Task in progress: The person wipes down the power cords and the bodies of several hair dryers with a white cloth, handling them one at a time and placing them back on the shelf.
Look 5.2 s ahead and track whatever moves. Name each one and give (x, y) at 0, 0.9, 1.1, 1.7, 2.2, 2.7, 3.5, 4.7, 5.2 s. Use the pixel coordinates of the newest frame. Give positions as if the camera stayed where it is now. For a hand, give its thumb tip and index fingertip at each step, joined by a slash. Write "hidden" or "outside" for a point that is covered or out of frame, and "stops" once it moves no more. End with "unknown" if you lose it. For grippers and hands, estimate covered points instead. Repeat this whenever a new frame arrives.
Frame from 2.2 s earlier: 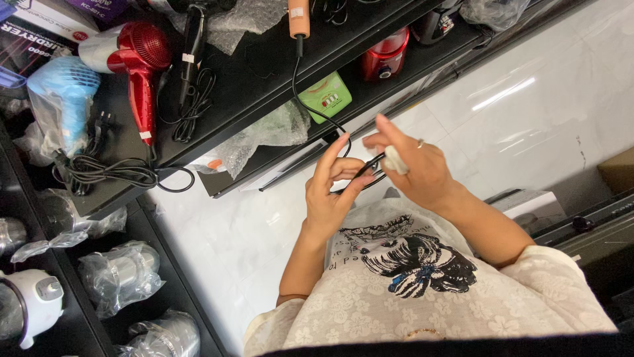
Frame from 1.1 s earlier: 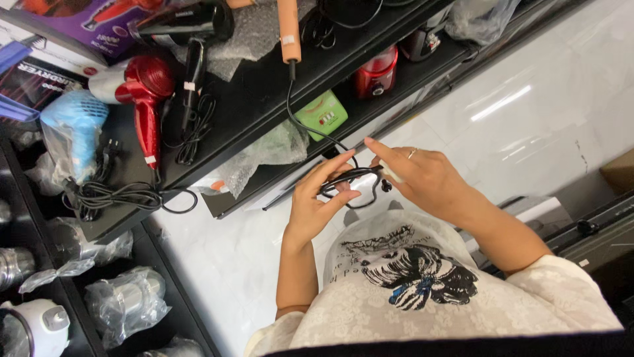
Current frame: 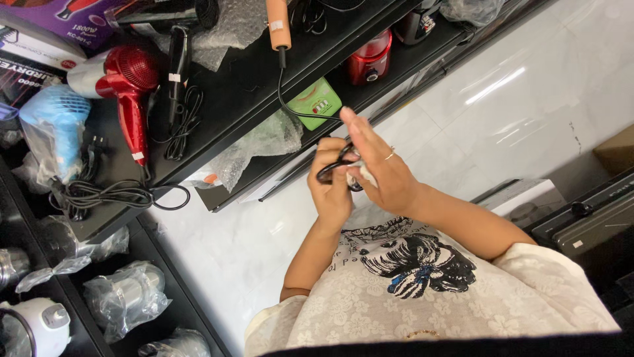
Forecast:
white cloth: (363, 178) (339, 169) (333, 166) (336, 147) (364, 171) (358, 161) (404, 114) (369, 168) (376, 153)
black power cord of peach-handled appliance: (339, 165) (342, 186) (326, 164) (358, 183) (356, 136) (333, 133) (384, 160) (352, 132) (351, 135)
left hand: (344, 166)/(351, 158) (327, 152)/(346, 122) (297, 149)/(312, 120) (359, 158)/(359, 130) (378, 182)/(385, 179) (376, 173)/(372, 152) (391, 182)/(397, 166) (323, 167)/(341, 115) (352, 151)/(349, 125)
right hand: (350, 166)/(355, 128) (343, 171)/(330, 143) (356, 195)/(329, 172) (336, 148)/(328, 126) (349, 159)/(349, 146) (343, 160)/(340, 149) (392, 92)/(395, 81) (363, 175)/(375, 110) (364, 159)/(359, 125)

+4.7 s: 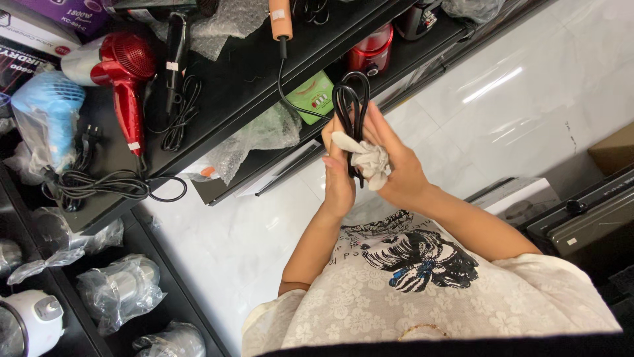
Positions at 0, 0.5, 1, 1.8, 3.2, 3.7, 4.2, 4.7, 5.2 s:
white cloth: (369, 161) (375, 145) (381, 143) (357, 175) (389, 131) (392, 132) (394, 138) (384, 143) (393, 138)
black power cord of peach-handled appliance: (352, 124) (350, 127) (350, 127) (362, 136) (358, 158) (360, 157) (368, 167) (369, 166) (365, 161)
left hand: (322, 158)/(340, 107) (351, 143)/(349, 117) (354, 158)/(341, 117) (371, 170)/(373, 145) (353, 176)/(375, 169) (356, 167)/(364, 160) (373, 178)/(376, 173) (375, 176)/(374, 179) (373, 164)/(375, 176)
right hand: (362, 168)/(375, 101) (363, 152)/(358, 117) (370, 144)/(368, 119) (348, 169)/(335, 150) (390, 115)/(368, 116) (384, 104)/(377, 121) (373, 121)/(385, 121) (351, 138)/(370, 142) (362, 132)/(360, 134)

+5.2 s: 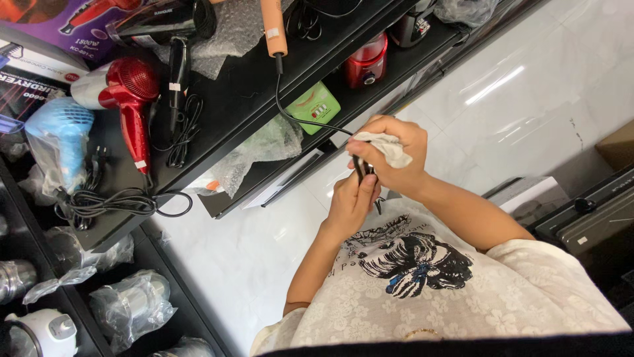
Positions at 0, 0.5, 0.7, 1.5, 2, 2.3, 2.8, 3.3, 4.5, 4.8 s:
white cloth: (387, 148) (415, 126) (405, 149) (393, 136) (400, 149) (410, 112) (403, 146) (385, 153) (426, 105) (385, 144)
black power cord of peach-handled appliance: (363, 171) (367, 164) (376, 174) (378, 172) (370, 148) (367, 154) (380, 148) (366, 150) (358, 161) (375, 139)
left hand: (371, 173)/(374, 185) (363, 176)/(383, 179) (378, 183)/(387, 188) (380, 184)/(380, 187) (369, 167)/(373, 175) (361, 168)/(374, 177) (375, 174)/(377, 183) (346, 178)/(375, 175) (342, 176)/(367, 195) (369, 168)/(366, 173)
right hand: (356, 144)/(356, 145) (444, 96)/(415, 115) (365, 134)/(377, 144) (374, 108)/(390, 123) (353, 157)/(348, 155) (380, 102)/(377, 103) (353, 152)/(362, 163) (356, 166)/(342, 145) (466, 43)/(427, 90) (343, 154)/(347, 127)

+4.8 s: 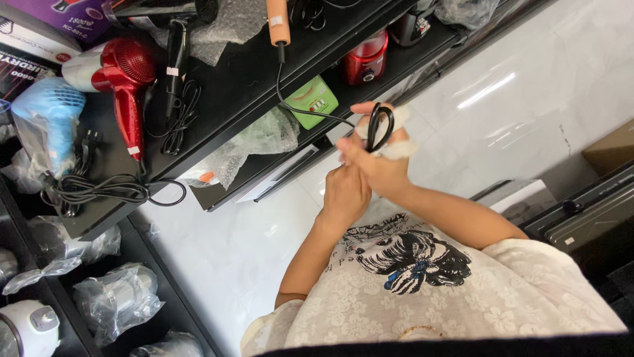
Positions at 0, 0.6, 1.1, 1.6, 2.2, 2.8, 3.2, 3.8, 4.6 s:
white cloth: (388, 135) (414, 144) (451, 89) (408, 153) (377, 154) (365, 160) (377, 134) (407, 144) (442, 176)
black power cord of peach-handled appliance: (377, 131) (357, 144) (369, 155) (355, 150) (357, 154) (350, 139) (345, 144) (430, 108) (415, 166)
left hand: (369, 160)/(365, 167) (340, 159)/(362, 144) (348, 167)/(372, 151) (338, 162)/(354, 160) (341, 169)/(355, 165) (333, 156)/(350, 156) (325, 157)/(321, 128) (382, 180)/(424, 181) (420, 177)/(430, 175)
right hand: (346, 144)/(350, 117) (435, 140)/(394, 113) (455, 58)/(413, 68) (399, 148)/(391, 129) (357, 145)/(362, 139) (348, 157)/(352, 136) (371, 132)/(367, 104) (459, 52)/(426, 68) (419, 194)/(431, 159)

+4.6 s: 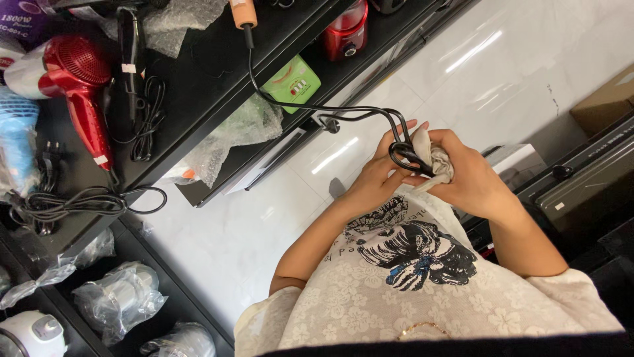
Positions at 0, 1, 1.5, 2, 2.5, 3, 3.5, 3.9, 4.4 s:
white cloth: (434, 161) (394, 109) (290, 138) (352, 135) (297, 142) (320, 148) (284, 131) (279, 94) (275, 99)
black power cord of peach-handled appliance: (404, 151) (361, 88) (267, 133) (233, 148) (243, 160) (229, 169) (259, 176) (265, 177) (239, 166)
left hand: (411, 161)/(421, 159) (328, 101)/(334, 94) (297, 137)/(288, 96) (185, 144)/(212, 141) (220, 150)/(233, 152) (243, 151)/(248, 146) (276, 153)/(288, 164) (275, 157)/(286, 170) (249, 153)/(260, 166)
right hand: (410, 181)/(422, 142) (359, 121)/(365, 107) (287, 146)/(269, 96) (336, 128)/(328, 136) (273, 127)/(266, 120) (299, 134)/(292, 146) (276, 135)/(271, 141) (270, 78)/(270, 91) (264, 101)/(255, 102)

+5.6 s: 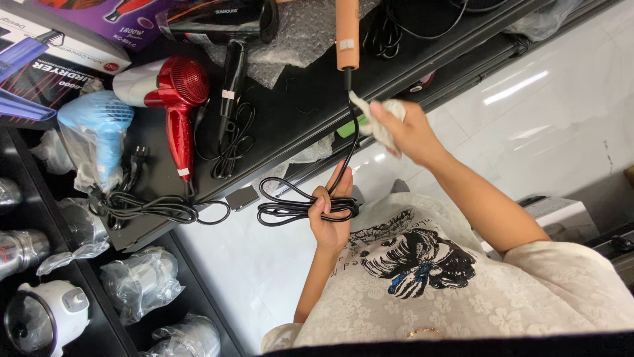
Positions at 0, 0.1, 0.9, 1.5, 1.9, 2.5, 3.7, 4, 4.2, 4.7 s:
white cloth: (380, 118) (367, 111) (369, 103) (375, 148) (368, 139) (365, 127) (341, 173) (347, 179) (325, 177) (338, 182)
black power cord of peach-handled appliance: (307, 206) (310, 205) (311, 213) (308, 210) (314, 214) (309, 212) (291, 205) (284, 196) (284, 191) (292, 182)
left hand: (320, 195)/(327, 209) (325, 195)/(330, 209) (332, 199)/(337, 215) (330, 194)/(335, 212) (341, 196)/(343, 214) (331, 199)/(338, 214) (309, 199)/(312, 157) (311, 195)/(309, 149) (311, 184)/(310, 144) (330, 182)/(323, 134)
right hand: (372, 110)/(364, 129) (369, 90)/(358, 114) (361, 122)/(358, 106) (372, 152)/(357, 141) (368, 147)/(346, 132) (361, 123)/(350, 108) (344, 186)/(331, 178) (348, 184)/(336, 179) (342, 196)/(321, 189) (353, 188)/(330, 177)

